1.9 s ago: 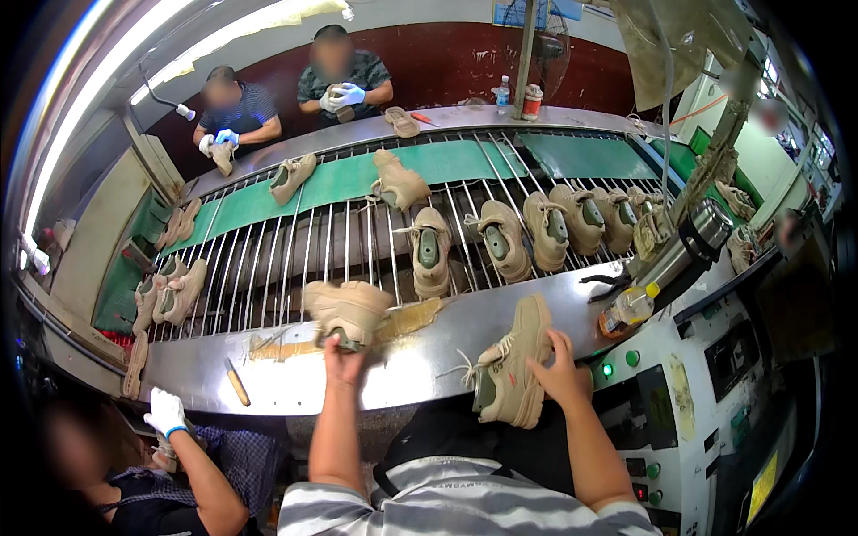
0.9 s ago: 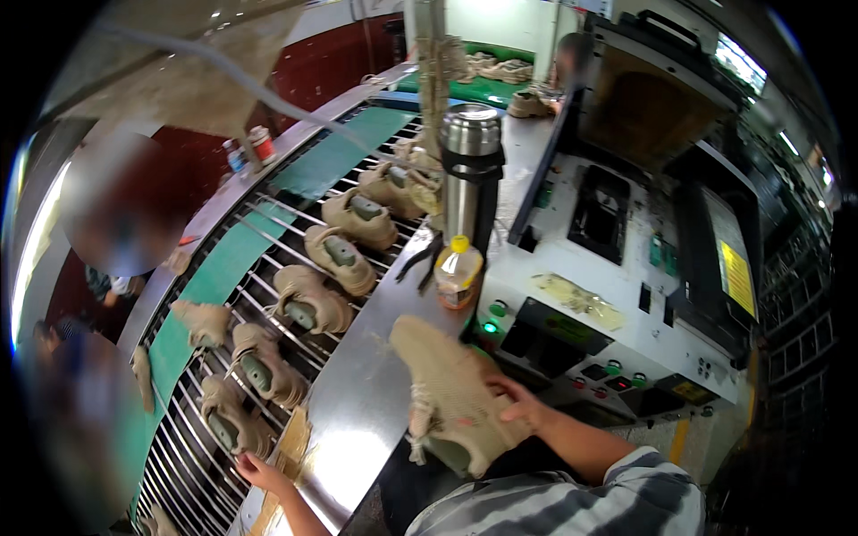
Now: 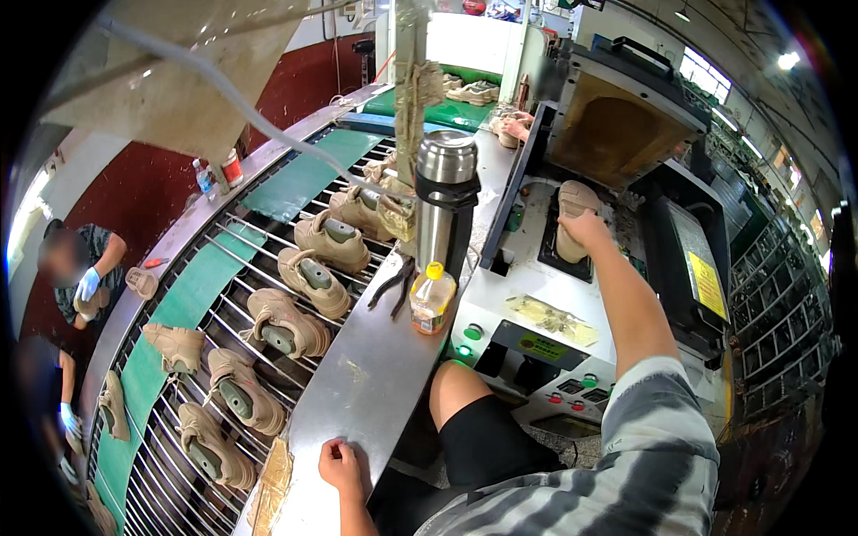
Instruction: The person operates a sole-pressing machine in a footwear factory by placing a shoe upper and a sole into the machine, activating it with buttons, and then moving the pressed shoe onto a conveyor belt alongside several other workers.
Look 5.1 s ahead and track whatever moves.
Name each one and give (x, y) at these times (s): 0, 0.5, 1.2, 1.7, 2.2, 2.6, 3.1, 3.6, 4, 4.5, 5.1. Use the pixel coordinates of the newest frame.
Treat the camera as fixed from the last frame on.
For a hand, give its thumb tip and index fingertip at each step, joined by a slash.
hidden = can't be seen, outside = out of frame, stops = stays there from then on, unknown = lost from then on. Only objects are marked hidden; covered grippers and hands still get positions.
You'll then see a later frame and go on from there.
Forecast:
beige sneaker on green last: hidden hidden hidden (682, 274) (682, 274) (682, 274) (682, 274) (675, 263) (694, 255) (587, 301) (205, 414)
left hand: (345, 444)/(344, 441) (477, 350)/(468, 340) (431, 378)/(429, 372) outside (585, 499)/(584, 499) (561, 391)/(562, 389) (430, 364)/(430, 363) (377, 431)/(376, 431) (433, 424)/(432, 421) (500, 402)/(475, 347) (210, 450)/(204, 445)
right hand: (563, 220)/(588, 216) (688, 480)/(677, 474) unknown

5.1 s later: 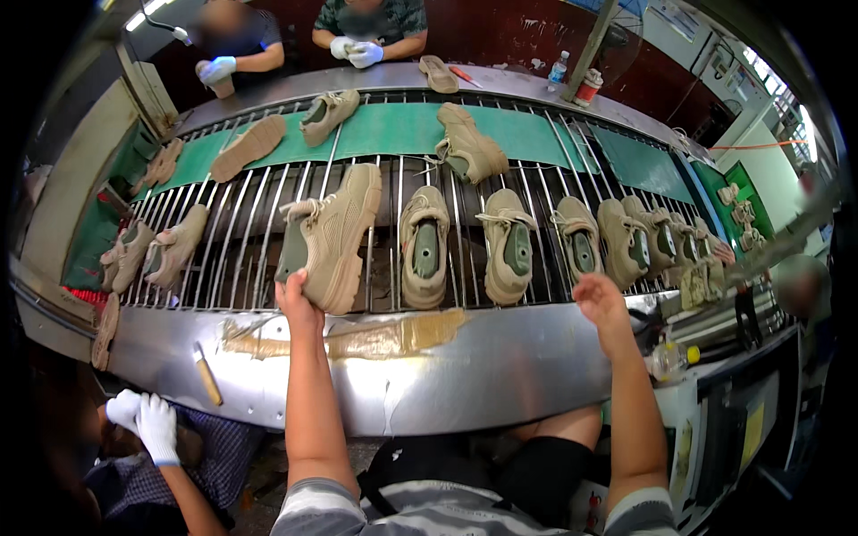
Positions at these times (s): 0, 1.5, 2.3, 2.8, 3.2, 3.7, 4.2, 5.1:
beige sneaker on green last: (332, 239) (370, 228) (378, 245) stops
beige sneaker on green last: (469, 143) (559, 211) (611, 531) outside outside outside outside (714, 530)
left hand: (297, 273)/(295, 260) (369, 271)/(333, 247) (580, 519)/(583, 520) outside (613, 527)/(601, 522) (555, 448)/(549, 450) (530, 447)/(521, 446) outside
right hand: (580, 309)/(581, 278) (601, 221)/(572, 212) outside/(603, 522) outside/(584, 532) outside/(602, 533) outside outside outside

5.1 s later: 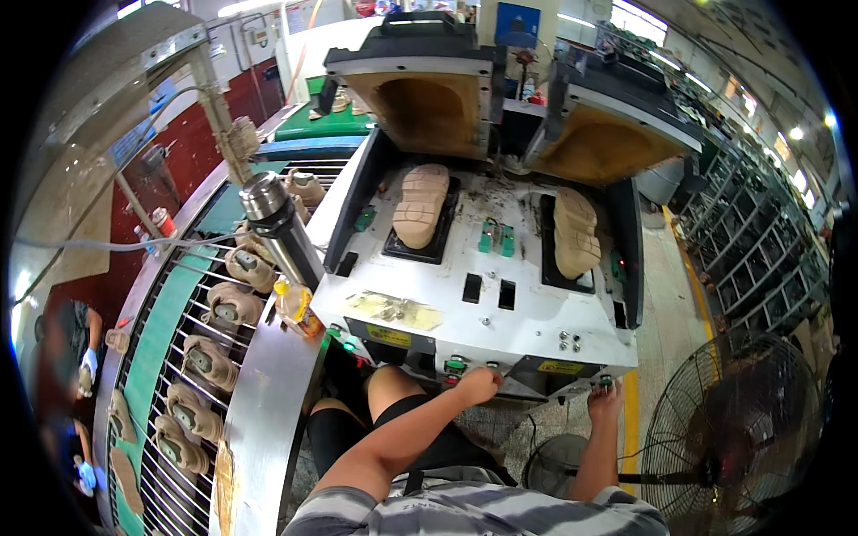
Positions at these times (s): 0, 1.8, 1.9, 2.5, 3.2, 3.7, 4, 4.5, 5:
beige sneaker on green last: (421, 205) (339, 300) (317, 317) (226, 531) (177, 467) (184, 472) stops
left hand: (497, 384)/(498, 382) (305, 435)/(291, 407) (294, 437)/(279, 407) outside (199, 480)/(186, 488) (151, 512)/(155, 513) (129, 506)/(141, 509) (146, 478)/(147, 482) (146, 474)/(135, 465)
right hand: (616, 381)/(608, 390) (347, 347)/(346, 320) (327, 366)/(322, 340) (287, 432)/(277, 438) (236, 488)/(234, 485) (238, 491)/(237, 488) (240, 494)/(239, 490) (236, 497)/(234, 493) (234, 501)/(233, 496)

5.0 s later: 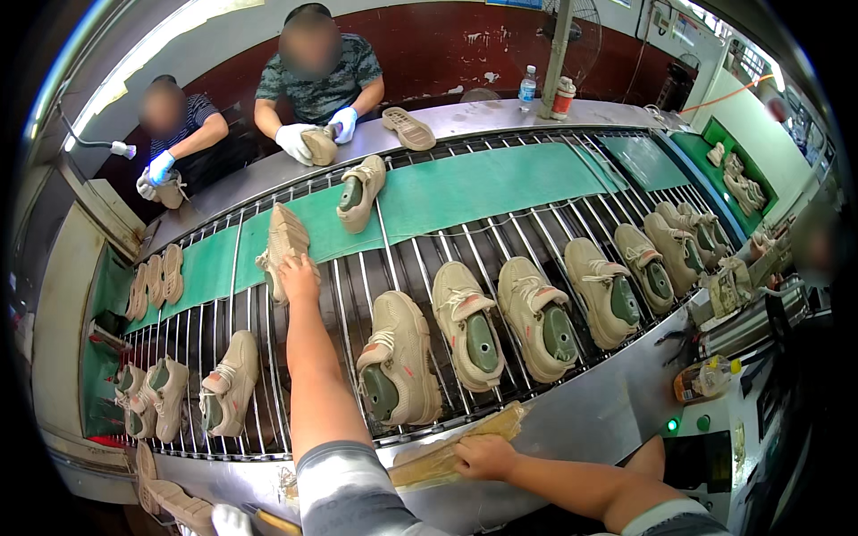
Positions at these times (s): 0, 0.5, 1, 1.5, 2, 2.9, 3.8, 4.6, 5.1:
beige sneaker on green last: hidden hidden hidden hidden hidden hidden (775, 486) (758, 497) (431, 493)
beige sneaker on green last: (284, 248) (304, 335) outside (715, 483) (789, 411) (791, 397) hidden hidden hidden
left hand: (307, 277)/(301, 253) (266, 352)/(269, 342) outside (623, 526)/(619, 532) (527, 476)/(520, 482) (614, 454)/(609, 444) (533, 472)/(533, 469) outside/(662, 509) outside/(402, 522)
right hand: (460, 457)/(467, 454) (451, 455)/(455, 449) (501, 468)/(467, 467) (719, 499)/(712, 476) (799, 404)/(802, 407) (763, 442)/(774, 429) unknown

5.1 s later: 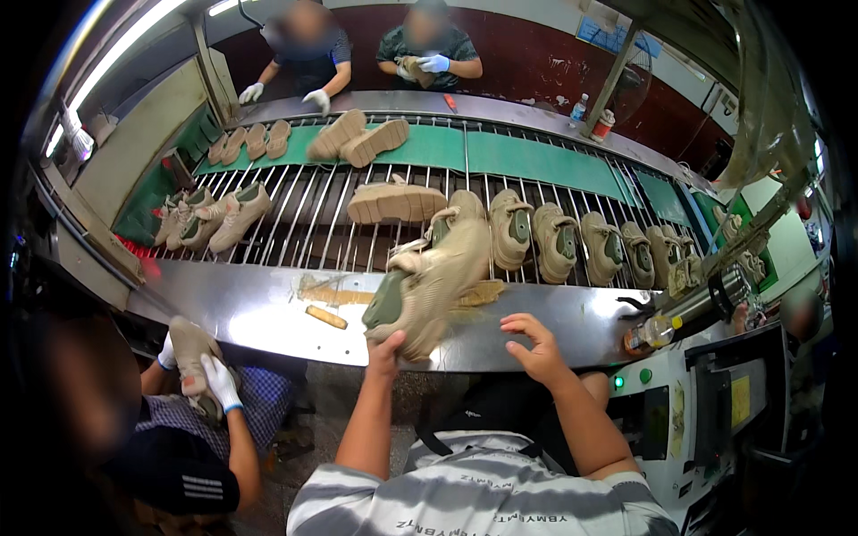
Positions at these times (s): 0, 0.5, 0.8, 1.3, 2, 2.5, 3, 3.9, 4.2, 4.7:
beige sneaker on green last: (429, 285) (400, 261) (412, 232) (423, 228) stops
beige sneaker on green last: (395, 202) (395, 202) (395, 202) (394, 181) (369, 174) (393, 305) (651, 394) (736, 504) (725, 499) (734, 507)
left hand: (405, 333)/(398, 308) (410, 287)/(379, 273) (429, 254)/(397, 244) (379, 214)/(366, 190) (364, 179)/(352, 169) (343, 343)/(389, 320) (561, 408)/(565, 407) (544, 394)/(543, 394) (552, 405)/(551, 406) (600, 495)/(596, 492)
right hand: (511, 347)/(507, 330) (495, 305)/(496, 299) (495, 304)/(498, 304) (491, 305)/(494, 306) (485, 303)/(489, 301) (484, 305)/(485, 303) (642, 409)/(637, 369) (735, 499)/(744, 506) (721, 491)/(730, 501) outside

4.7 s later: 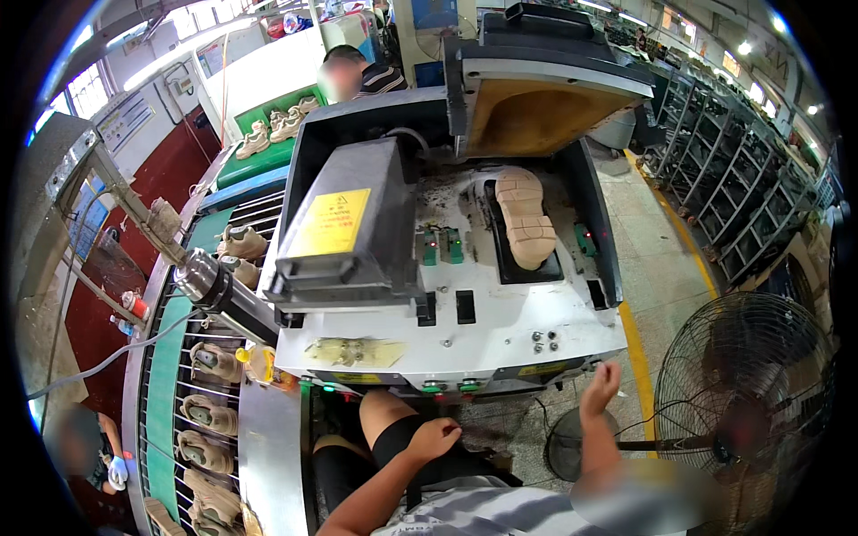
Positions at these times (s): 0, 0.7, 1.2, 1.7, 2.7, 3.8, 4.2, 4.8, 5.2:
beige sneaker on green last: hidden (346, 229) (346, 229) (387, 226) (319, 313) outside outside outside outside
left hand: (459, 431)/(457, 429) (290, 489)/(295, 494) outside outside (302, 531)/(312, 535) outside outside outside outside
right hand: (603, 360)/(599, 366) (446, 465)/(438, 453) (267, 255)/(273, 253) (361, 183)/(377, 179) (325, 229)/(341, 219) outside outside (286, 480)/(285, 475) (286, 478)/(289, 476)

